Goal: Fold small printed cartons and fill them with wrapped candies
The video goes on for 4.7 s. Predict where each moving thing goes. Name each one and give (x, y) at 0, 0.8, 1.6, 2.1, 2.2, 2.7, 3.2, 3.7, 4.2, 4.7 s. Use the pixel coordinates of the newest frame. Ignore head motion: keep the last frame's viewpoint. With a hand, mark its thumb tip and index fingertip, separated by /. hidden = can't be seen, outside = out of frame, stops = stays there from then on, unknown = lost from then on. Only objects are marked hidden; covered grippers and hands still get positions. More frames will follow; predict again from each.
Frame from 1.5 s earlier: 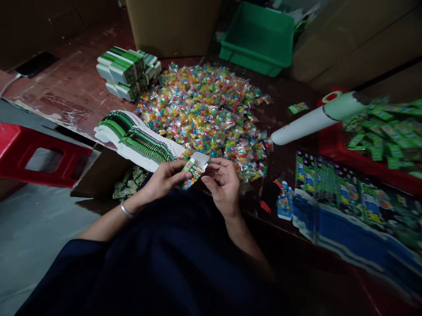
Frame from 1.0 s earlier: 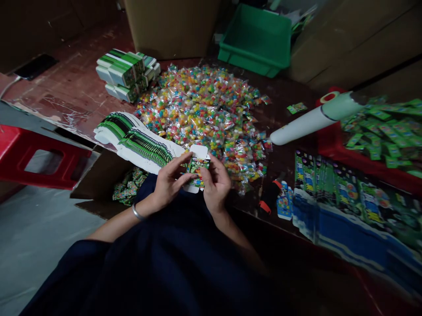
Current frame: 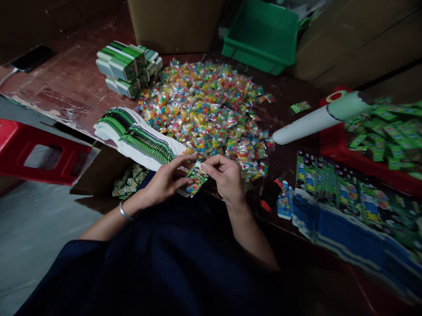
small green printed carton: (196, 179) (164, 154) (192, 161) (194, 164) (194, 165) (195, 171) (196, 171) (163, 167) hidden hidden
left hand: (193, 181)/(197, 160) (157, 148)/(147, 135) (194, 172)/(188, 162) (192, 172)/(187, 147) (193, 173)/(190, 153) (197, 177)/(189, 160) (192, 178)/(191, 157) (162, 171)/(168, 163) (169, 171)/(168, 171) (185, 160)/(193, 156)
right hand: (200, 163)/(204, 167) (195, 157)/(185, 149) (205, 153)/(203, 154) (202, 159)/(200, 151) (200, 164)/(203, 148) (201, 163)/(203, 160) (198, 159)/(202, 161) (186, 179)/(187, 159) (192, 177)/(188, 176) (187, 192)/(193, 166)

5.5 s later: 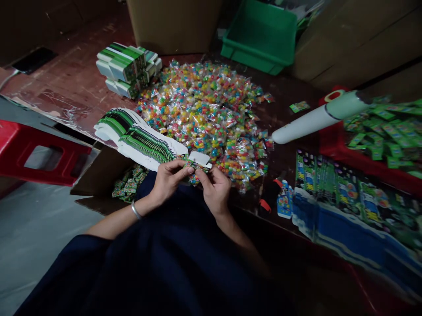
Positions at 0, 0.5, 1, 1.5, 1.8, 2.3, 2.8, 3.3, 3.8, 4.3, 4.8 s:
small green printed carton: (197, 168) (196, 176) (194, 177) (197, 178) (195, 181) (192, 184) (194, 171) (170, 150) (181, 159) (192, 166) (194, 163)
left hand: (197, 167)/(193, 169) (199, 179)/(198, 165) (197, 176)/(188, 160) (197, 181)/(198, 157) (196, 179)/(201, 164) (194, 183)/(200, 165) (188, 169)/(174, 161) (173, 159)/(173, 155) (184, 165)/(180, 160) (192, 174)/(194, 168) (192, 172)/(194, 164)
right hand: (196, 170)/(197, 171) (204, 168)/(204, 164) (198, 164)/(204, 164) (202, 160)/(207, 170) (205, 167)/(203, 175) (203, 170)/(202, 177) (194, 185)/(203, 155) (202, 163)/(200, 159) (207, 156)/(204, 150) (199, 156)/(208, 160) (205, 156)/(204, 151)

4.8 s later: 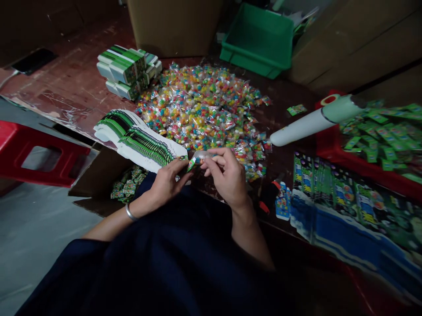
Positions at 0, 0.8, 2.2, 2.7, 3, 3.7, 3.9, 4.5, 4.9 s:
small green printed carton: hidden hidden (181, 168) (186, 163) (187, 168) (195, 168) (194, 167) (196, 175) (194, 180)
left hand: (191, 173)/(193, 166) (199, 177)/(195, 163) unknown
right hand: (204, 158)/(203, 153) (203, 166)/(202, 163) (181, 187)/(177, 172) (197, 176)/(190, 174) (184, 194)/(189, 166) (195, 173)/(195, 173) (199, 169)/(200, 166) (202, 169)/(202, 161) (204, 167)/(204, 169)

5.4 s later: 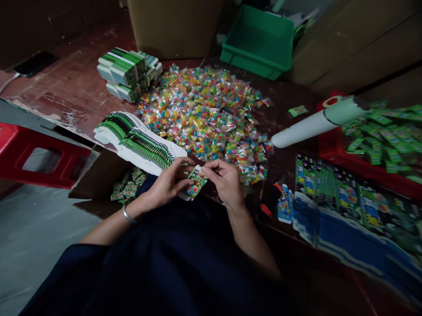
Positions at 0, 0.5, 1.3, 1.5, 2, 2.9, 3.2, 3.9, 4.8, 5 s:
small green printed carton: (194, 183) (194, 185) (196, 178) (189, 164) (204, 173) (198, 178) (198, 179) (195, 184) hidden hidden
left hand: (194, 181)/(193, 166) (196, 183)/(200, 166) (190, 177)/(183, 162) (192, 177)/(189, 164) (203, 183)/(202, 178) (201, 184)/(197, 170) (200, 182)/(189, 166) (194, 184)/(198, 169) (179, 160)/(180, 168) (182, 159)/(189, 161)
right hand: (200, 167)/(203, 169) (202, 169)/(203, 176) (225, 167)/(231, 159) (235, 161)/(235, 161) (214, 158)/(211, 161) (204, 170)/(205, 170) (203, 168)/(207, 167) (206, 168)/(200, 175) (197, 180)/(190, 177) (188, 190)/(181, 185)

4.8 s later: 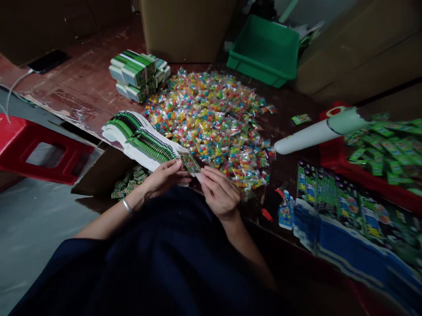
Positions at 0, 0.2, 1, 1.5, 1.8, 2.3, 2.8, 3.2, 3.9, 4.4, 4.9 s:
small green printed carton: (191, 164) (190, 164) (202, 172) (200, 181) (198, 182) (198, 184) (192, 189) (188, 159) (200, 171) (207, 175) (206, 176)
clear-wrapped colorful candy packet: hidden hidden hidden hidden hidden hidden hidden (226, 176) (239, 160) hidden hidden
left hand: (184, 161)/(185, 169) (189, 160)/(194, 162) (200, 178)/(200, 177) (201, 182)/(202, 168) (201, 181)/(195, 169) (195, 183)/(197, 168) (196, 184)/(195, 176) (187, 170)/(180, 155) (200, 179)/(197, 173) (205, 183)/(201, 177) (204, 183)/(204, 166)
right hand: (200, 181)/(194, 177) (192, 190)/(186, 185) (205, 178)/(210, 173) (206, 173)/(207, 168) (207, 172)/(212, 170) (202, 169)/(205, 173) (203, 179)/(202, 176) (223, 182)/(222, 172) (243, 154)/(239, 155) (231, 159)/(228, 162) (212, 172)/(211, 167)

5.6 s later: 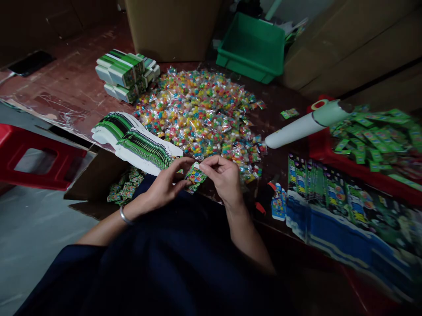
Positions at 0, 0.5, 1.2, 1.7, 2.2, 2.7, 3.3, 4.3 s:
small green printed carton: (195, 176) (183, 183) hidden hidden hidden hidden hidden hidden
small green printed carton: hidden hidden (180, 164) (182, 174) (189, 169) (194, 173) (190, 185) (183, 181)
left hand: (191, 181)/(194, 163) (179, 183)/(185, 171) (171, 165)/(168, 171) (185, 184)/(194, 170) (192, 173)/(189, 171) (192, 180)/(191, 160) (193, 182)/(185, 168) (184, 178)/(178, 169)
right hand: (199, 164)/(202, 167) (197, 172)/(189, 172) (191, 176)/(184, 174) (184, 187)/(188, 164) (192, 176)/(193, 171) (197, 173)/(200, 161) (200, 170)/(206, 169) (214, 170)/(212, 161)

